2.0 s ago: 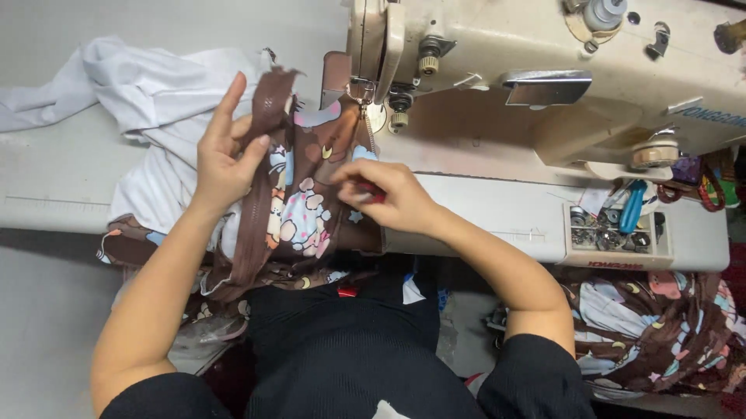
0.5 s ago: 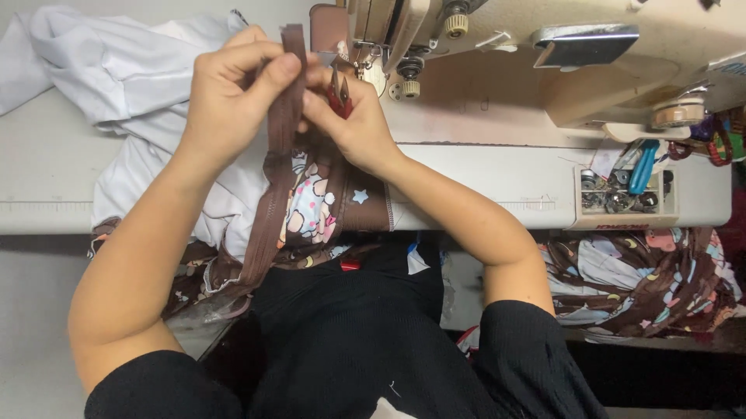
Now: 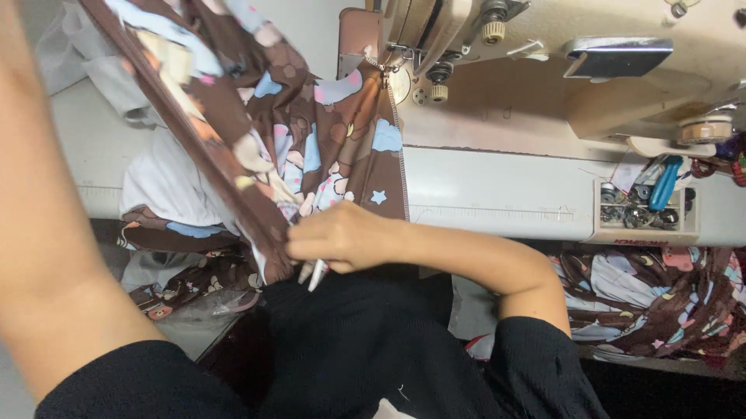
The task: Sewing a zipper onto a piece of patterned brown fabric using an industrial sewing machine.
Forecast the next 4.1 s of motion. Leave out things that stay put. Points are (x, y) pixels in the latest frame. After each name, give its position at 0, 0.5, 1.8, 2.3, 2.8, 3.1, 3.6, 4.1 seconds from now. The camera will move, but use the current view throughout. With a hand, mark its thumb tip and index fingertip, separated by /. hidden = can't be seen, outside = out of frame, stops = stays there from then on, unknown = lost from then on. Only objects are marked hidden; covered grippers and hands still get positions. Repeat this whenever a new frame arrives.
brown cartoon-print garment with white lining: (251, 134) (249, 168) (288, 139) (288, 139) (288, 139) (253, 117) (259, 76) (263, 71)
brown zipper tape: (186, 140) (328, 116) (375, 157) (358, 153) (423, 175) (351, 170) (368, 141) (372, 142)
red-handled thread snips: (315, 270) (380, 150) (514, 202) (490, 268) (406, 244) (406, 227) (407, 149) (402, 170)
right hand: (313, 240)/(303, 250) (346, 144)/(346, 151) (488, 193)/(486, 173) (460, 269)/(462, 275) (381, 251)/(389, 201) (400, 212)/(387, 199) (404, 138)/(386, 123) (383, 153)/(382, 147)

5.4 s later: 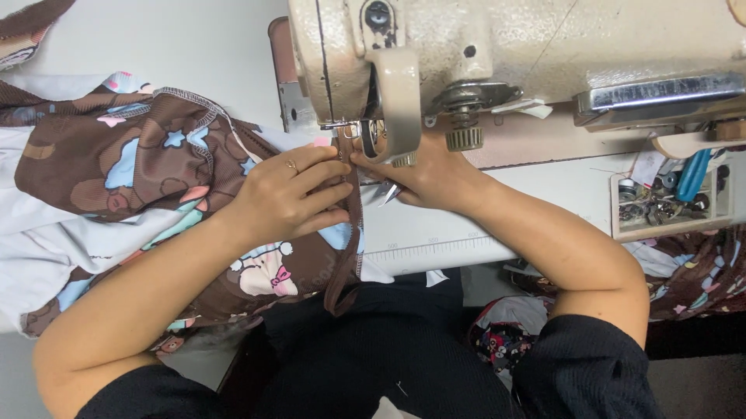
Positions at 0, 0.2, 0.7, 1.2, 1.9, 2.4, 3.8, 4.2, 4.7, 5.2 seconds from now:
brown cartoon-print garment with white lining: (175, 192) (174, 191) (169, 173) (171, 168) (168, 167) stops
red-handled thread snips: (392, 192) (391, 192) (387, 171) (386, 172) (384, 176) (386, 181) stops
left hand: (356, 209)/(347, 191) (356, 210)/(348, 192) (355, 182)/(344, 160) (355, 181)/(342, 164) (357, 180)/(341, 165) (353, 174)/(341, 160) (351, 183)/(341, 160) (350, 180)/(340, 160) stops
right hand: (370, 177)/(351, 160) (371, 175)/(352, 160) (365, 162)/(368, 147) (362, 162)/(371, 153) (363, 158)/(373, 151) (410, 156)/(414, 151) (403, 174)/(407, 169) stops

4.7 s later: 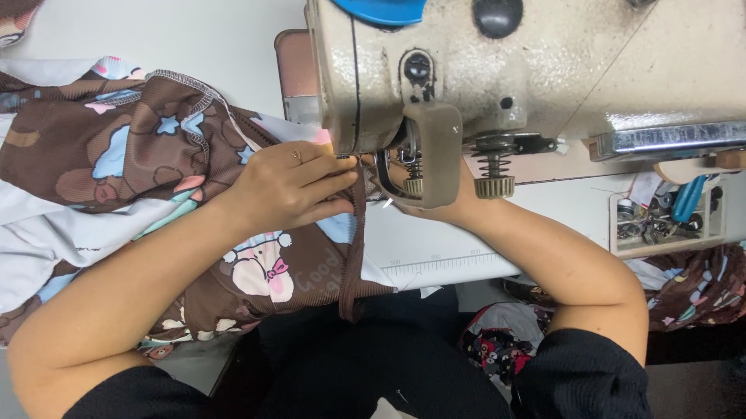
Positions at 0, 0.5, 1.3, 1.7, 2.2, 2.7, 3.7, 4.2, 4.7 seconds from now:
brown cartoon-print garment with white lining: (169, 192) (173, 190) (175, 187) (176, 186) (178, 186) (217, 217) (199, 201) (216, 215) (234, 245)
brown zipper tape: (357, 233) (356, 232) (359, 232) (362, 230) (364, 227) (377, 241) (368, 226) stops
red-handled thread snips: (389, 201) (390, 200) hidden hidden (387, 195) (400, 199) (400, 196) (392, 202) (412, 344)
left hand: (360, 202)/(352, 180) (359, 199)/(349, 179) (359, 188)/(345, 168) (360, 185)/(347, 166) (367, 208)/(356, 179) (370, 229)/(375, 216) (345, 216)/(364, 196) (183, 207)/(145, 161) unknown
right hand: (408, 193)/(410, 188) (410, 191)/(412, 186) (410, 192)/(411, 187) (383, 165)/(385, 159) (381, 170)/(381, 165) (391, 185)/(402, 182) (395, 185)/(365, 155) (390, 185)/(360, 162) (398, 327)/(398, 309)

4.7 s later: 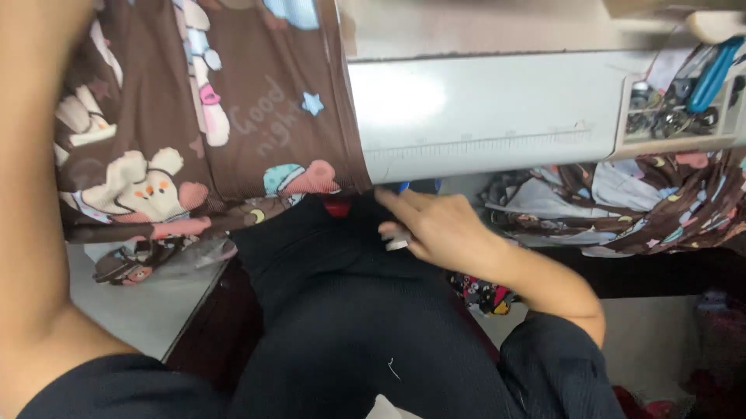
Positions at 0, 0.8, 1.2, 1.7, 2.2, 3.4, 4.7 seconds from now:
brown cartoon-print garment with white lining: (186, 109) (222, 168) (223, 177) (211, 178) (211, 172) (127, 71) (122, 15)
brown zipper tape: (347, 105) (356, 180) (361, 187) (357, 186) (363, 178) (345, 113) (345, 81)
red-handled thread snips: (397, 242) (388, 237) (392, 243) (390, 240) (382, 274) (381, 257) (380, 168)
right hand: (382, 224)/(384, 207) (360, 233)/(357, 224) (368, 234)/(357, 230) (368, 231)/(357, 231) (372, 260)/(363, 251) (364, 225)/(359, 220) (348, 129)/(351, 131)

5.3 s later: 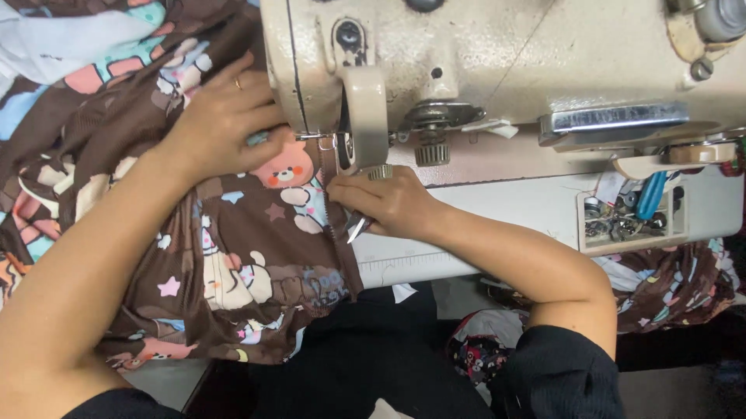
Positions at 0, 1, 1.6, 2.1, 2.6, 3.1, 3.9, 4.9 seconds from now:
brown cartoon-print garment with white lining: (186, 192) (155, 185) (155, 177) (156, 176) (153, 179) (148, 178) (149, 173) (146, 172)
brown zipper tape: (333, 209) (343, 213) (342, 213) (342, 217) (341, 218) (344, 214) (341, 209) (344, 225)
red-handled thread snips: (358, 226) (365, 215) (365, 225) (364, 220) (361, 217) (360, 214) (361, 199) (343, 217)
left hand: (286, 128)/(289, 126) (312, 182)/(320, 171) (313, 183)/(325, 169) (328, 224)/(325, 208) (326, 224)/(321, 210) (334, 248)/(332, 226) (332, 248)/(329, 226) (330, 237)/(323, 209)
right hand: (366, 198)/(333, 196) (374, 201)/(337, 176) (375, 210)/(338, 181) (347, 199)/(334, 182) (342, 199)/(324, 174) (348, 199)/(337, 184) (347, 193)/(339, 169) (346, 183)/(334, 187)

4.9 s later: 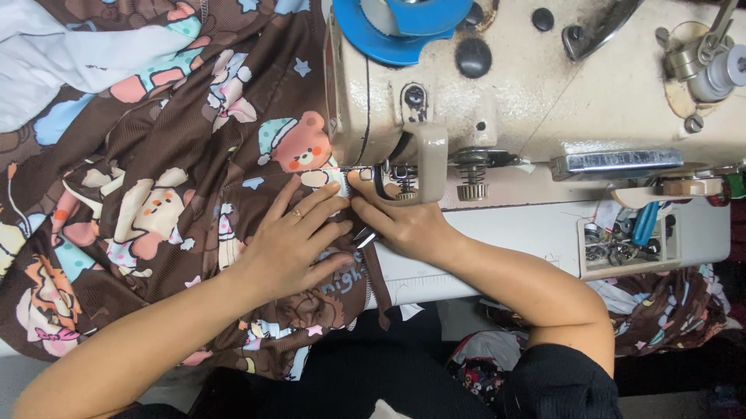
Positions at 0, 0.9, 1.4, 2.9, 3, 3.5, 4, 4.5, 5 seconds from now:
brown cartoon-print garment with white lining: (186, 192) (194, 195) (194, 196) (203, 229) (214, 246) (219, 270) (211, 259) (217, 266) (216, 262)
brown zipper tape: (366, 244) (365, 240) (362, 235) (360, 240) (356, 223) (359, 240) (358, 236) (366, 240) (357, 239)
red-handled thread snips: (366, 237) (373, 229) (374, 230) (379, 250) (382, 286) (377, 324) (387, 294) (382, 312) (377, 329)
left hand: (352, 256)/(346, 229) (349, 256)/(343, 229) (347, 242)/(337, 214) (339, 244)/(346, 205) (343, 303)/(346, 264) (325, 309)/(346, 294) (344, 288)/(330, 257) (344, 307)/(347, 301) (355, 306)/(360, 299)
right hand: (370, 205)/(359, 209) (369, 209)/(345, 194) (367, 205)/(343, 183) (379, 233)/(358, 216) (371, 257)/(360, 252) (373, 290)/(347, 282) (359, 279)/(358, 276) (382, 296)/(368, 295) (382, 310)/(364, 306)

